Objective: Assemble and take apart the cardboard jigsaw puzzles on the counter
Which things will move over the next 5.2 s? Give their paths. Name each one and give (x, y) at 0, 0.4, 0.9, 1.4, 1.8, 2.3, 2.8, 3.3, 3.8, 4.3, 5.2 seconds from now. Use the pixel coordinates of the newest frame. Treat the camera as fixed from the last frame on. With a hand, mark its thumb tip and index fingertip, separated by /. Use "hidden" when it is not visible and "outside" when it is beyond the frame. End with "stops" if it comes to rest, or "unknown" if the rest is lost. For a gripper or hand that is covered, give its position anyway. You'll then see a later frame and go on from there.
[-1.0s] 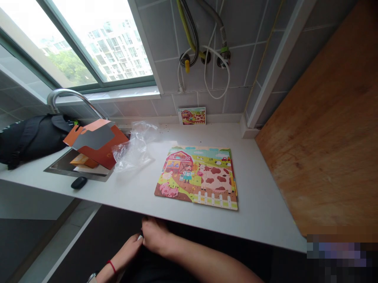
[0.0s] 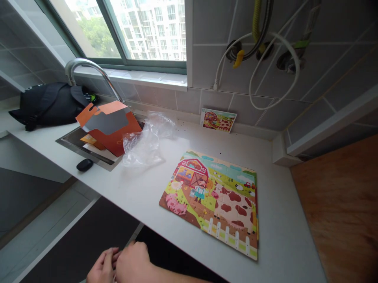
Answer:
farm jigsaw puzzle: (211, 198) (211, 198) (211, 198) (211, 198) (207, 187) (210, 179) (210, 181) (208, 178) stops
stack of teal-backed puzzle pieces: hidden hidden hidden hidden hidden hidden (240, 199) (246, 181) (249, 181) (242, 175) (238, 181)
left hand: (114, 249)/(116, 254) (98, 245)/(108, 245) (126, 220)/(131, 225) (165, 212)/(174, 204) (170, 208)/(178, 204) (181, 182)/(186, 180) (189, 205)/(204, 178) (224, 193)/(225, 184) (242, 177)/(241, 165) (236, 171)/(233, 169) (237, 180)/(245, 169)
right hand: outside/(121, 266) (121, 268)/(123, 269) outside/(124, 274) (235, 246)/(233, 224) (239, 243)/(231, 222) (237, 201)/(235, 200) (246, 192)/(245, 195) (254, 167)/(255, 174) (257, 170)/(257, 174) (250, 173)/(252, 177) (254, 175)/(252, 176)

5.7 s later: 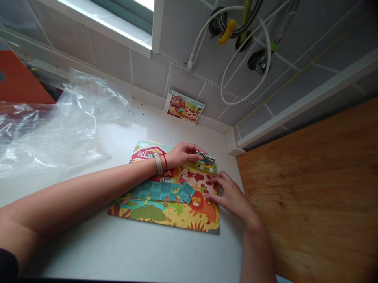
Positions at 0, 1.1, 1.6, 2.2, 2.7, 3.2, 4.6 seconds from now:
stack of teal-backed puzzle pieces: (206, 157) (205, 168) (202, 170) (201, 155) (200, 151) (202, 157) (202, 164)
left hand: (206, 158)/(205, 155) (202, 171)/(204, 166) (204, 174)/(204, 173) (206, 159)/(196, 164) (206, 154)/(194, 160) (206, 162)/(201, 164) (203, 167)/(206, 164)
right hand: (206, 195)/(207, 184) (214, 169)/(212, 168) (203, 186)/(208, 170) (207, 180)/(211, 165) (220, 169)/(214, 166) (216, 173)/(217, 169) (223, 166)/(218, 162)

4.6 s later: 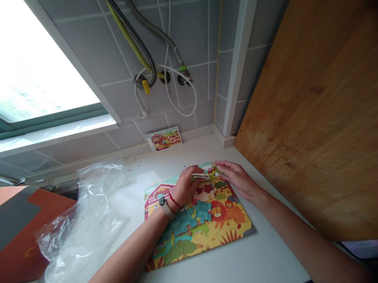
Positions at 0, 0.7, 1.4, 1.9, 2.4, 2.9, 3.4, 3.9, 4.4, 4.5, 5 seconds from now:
stack of teal-backed puzzle pieces: (200, 175) (197, 171) (200, 175) (205, 180) (201, 175) (197, 173) (202, 178) (202, 178) (190, 166) (191, 168) (200, 177)
left hand: (202, 177)/(203, 174) (200, 175)/(201, 167) (203, 178)/(202, 173) (204, 184)/(205, 181) (202, 179)/(198, 174) (200, 177)/(202, 171) (201, 179)/(205, 177) (202, 180)/(202, 172) (195, 169)/(191, 166) (197, 171)/(193, 167) (200, 187)/(200, 179)
right hand: (216, 166)/(213, 164) (215, 170)/(213, 168) (215, 171)/(216, 170) (217, 168)/(221, 170) (213, 174)/(210, 175) (213, 179)/(209, 172) (211, 177)/(205, 174) (208, 190)/(200, 172) (208, 189)/(202, 185) (209, 181)/(204, 181) (215, 166)/(215, 167)

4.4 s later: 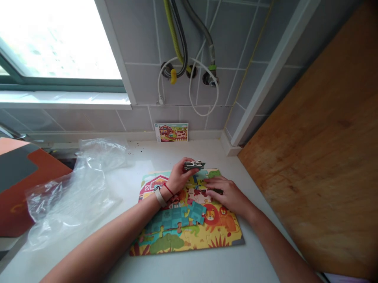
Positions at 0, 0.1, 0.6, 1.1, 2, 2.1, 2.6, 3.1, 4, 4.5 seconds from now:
stack of teal-backed puzzle pieces: (194, 165) (195, 167) (203, 178) (204, 177) (193, 163) (194, 163) (200, 168) (204, 174) (210, 179) (236, 165)
left hand: (199, 169)/(194, 165) (200, 172)/(196, 167) (201, 187)/(201, 180) (203, 185)/(204, 173) (192, 164)/(194, 161) (192, 164)/(194, 157) (196, 169)/(199, 165) (202, 180)/(204, 161) (203, 181)/(206, 168) (201, 183)/(206, 174)
right hand: (206, 191)/(202, 186) (209, 184)/(204, 183) (219, 171)/(217, 172) (214, 177)/(214, 176) (204, 188)/(204, 175) (202, 185)/(202, 173) (213, 172)/(216, 163) (207, 178)/(206, 171) (205, 183)/(204, 175) (236, 168)/(235, 161)

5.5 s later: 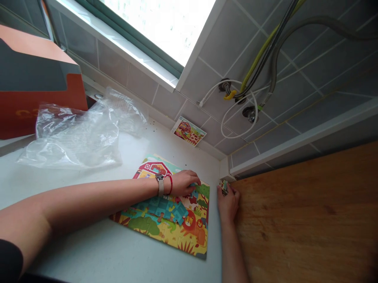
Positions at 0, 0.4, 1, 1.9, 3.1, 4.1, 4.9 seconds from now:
farm jigsaw puzzle: (167, 192) (167, 192) (161, 192) (161, 189) (161, 199) (159, 204) (159, 204)
bunch of green and red puzzle pieces: hidden hidden (187, 203) (197, 192) (196, 186) (201, 186) (200, 187)
left hand: (194, 188)/(199, 187) (189, 177)/(196, 174) (178, 186)/(190, 172) (181, 175)/(194, 167) (186, 188)/(202, 175) (201, 184)/(196, 171) (202, 181)/(198, 181)
right hand: (221, 185)/(226, 182) (203, 188)/(203, 181) (185, 211)/(190, 186) (196, 197)/(200, 193) (200, 189)/(201, 182) (216, 186)/(215, 185) (214, 186)/(215, 185)

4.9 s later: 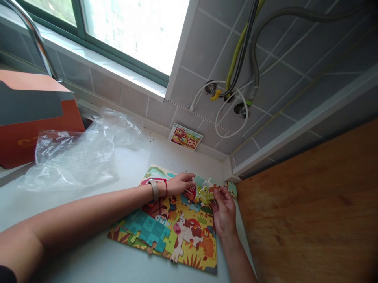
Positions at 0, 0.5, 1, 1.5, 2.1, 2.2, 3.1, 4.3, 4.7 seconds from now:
left hand: (202, 185)/(199, 186) (201, 202)/(203, 192) (201, 204)/(202, 193) (199, 203)/(202, 185) (199, 197)/(202, 183) (198, 197)/(201, 183) (200, 198)/(202, 186) (200, 194)/(205, 188) (198, 197)/(202, 193)
right hand: (215, 189)/(218, 188) (210, 190)/(213, 189) (206, 190)/(209, 188) (210, 190)/(213, 189) (213, 191)/(217, 188) (214, 192)/(218, 189) (215, 191)/(218, 188) (207, 192)/(209, 184) (206, 193)/(206, 187)

